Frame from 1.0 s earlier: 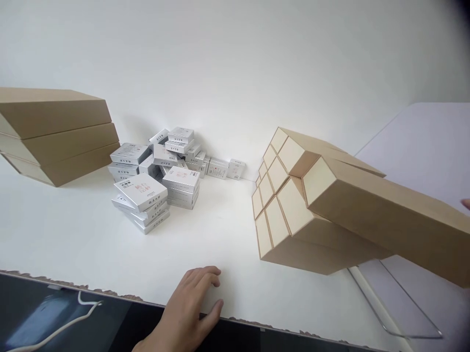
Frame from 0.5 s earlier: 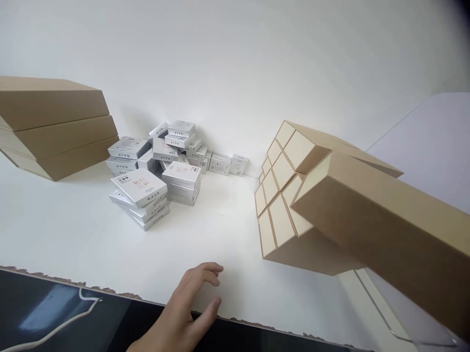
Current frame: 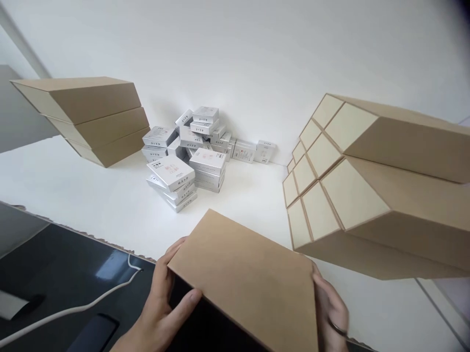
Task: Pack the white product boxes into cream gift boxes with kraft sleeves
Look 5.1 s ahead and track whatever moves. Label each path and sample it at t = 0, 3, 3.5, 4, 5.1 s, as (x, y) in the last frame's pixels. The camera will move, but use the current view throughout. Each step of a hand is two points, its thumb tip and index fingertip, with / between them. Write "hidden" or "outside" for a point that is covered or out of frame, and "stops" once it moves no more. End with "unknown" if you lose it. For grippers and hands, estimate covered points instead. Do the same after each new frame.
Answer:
cream and kraft gift box with hinged lid: (250, 279) (256, 218) stops
white product box: (170, 171) (172, 171) (256, 230) (280, 277) (245, 218)
white product box: (173, 191) (175, 187) (274, 277) (321, 269) (302, 288)
left hand: (192, 280)/(180, 244) (185, 185)/(158, 168) (261, 273)/(227, 207) (269, 350)/(254, 241) (245, 236)/(242, 221)

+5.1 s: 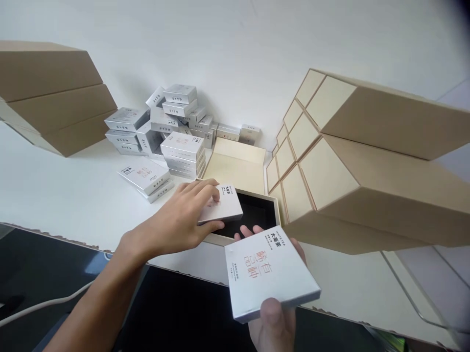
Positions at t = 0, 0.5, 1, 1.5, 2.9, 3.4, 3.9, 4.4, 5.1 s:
white product box: (219, 203) (217, 213) (202, 217) (201, 218) hidden hidden hidden hidden hidden
white product box: (269, 271) (271, 276) (285, 285) (256, 284) (210, 218) (200, 215) stops
white product box: (144, 175) (144, 175) (144, 175) (144, 175) (144, 175) (137, 174) (140, 173) (206, 203) (229, 205)
left hand: (219, 222)/(216, 207) (247, 242)/(234, 210) (245, 259)/(238, 218) (236, 310)/(275, 239) (216, 242)/(227, 225) (152, 174)/(131, 168) (159, 181)/(121, 170) (205, 225)/(199, 184) (229, 222)/(215, 203)
right hand: (273, 301)/(291, 238) (277, 305)/(288, 245) (302, 328)/(302, 254) unknown

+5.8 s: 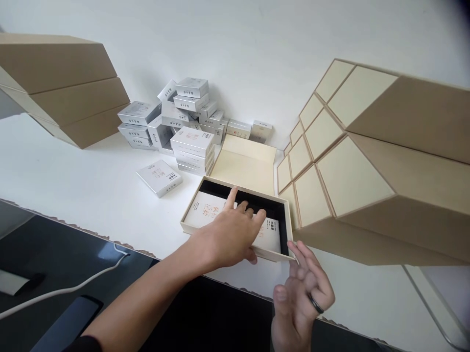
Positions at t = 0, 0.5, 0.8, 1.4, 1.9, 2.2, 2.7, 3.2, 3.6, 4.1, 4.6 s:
white product box: (263, 233) (261, 235) (263, 235) (257, 234) (256, 234) (256, 234) (253, 235) hidden hidden hidden hidden
white product box: (159, 177) (159, 177) (159, 177) (159, 177) (160, 176) (166, 179) (168, 176) (300, 237) (267, 237) (272, 244) (263, 233)
left hand: (260, 264)/(262, 221) (253, 260)/(267, 205) (256, 263)/(263, 214) (196, 204)/(177, 182) (172, 187)/(147, 175) (177, 192)/(154, 182) (180, 191)/(150, 183) (276, 283)/(254, 231) (254, 270)/(261, 229) (266, 257)/(252, 236) (259, 264)/(261, 226)
right hand: (279, 280)/(307, 261) (274, 283)/(303, 262) (274, 286)/(303, 264) (233, 245)/(234, 229) (233, 247)/(230, 229) (235, 247)/(230, 227) (238, 248)/(235, 228) (301, 264)/(286, 246) (328, 251)/(293, 228) (337, 268)/(296, 245) (357, 290)/(297, 259)

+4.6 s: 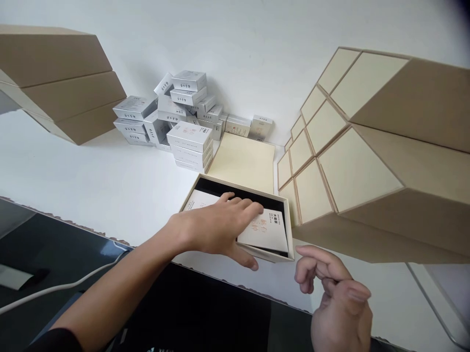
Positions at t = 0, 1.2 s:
left hand: (257, 261)/(259, 223) (230, 246)/(227, 204)
right hand: (359, 289)/(297, 256) (246, 251)/(242, 238)

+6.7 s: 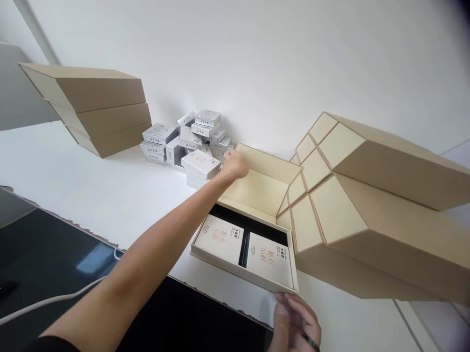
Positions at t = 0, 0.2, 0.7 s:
cream and kraft gift box with hinged lid: (248, 231) (249, 233) (246, 272)
left hand: (248, 165)/(242, 157) (231, 179)/(236, 173) (177, 270)/(192, 273)
right hand: (280, 302)/(288, 299) (278, 303)/(289, 303) (322, 347)/(318, 342)

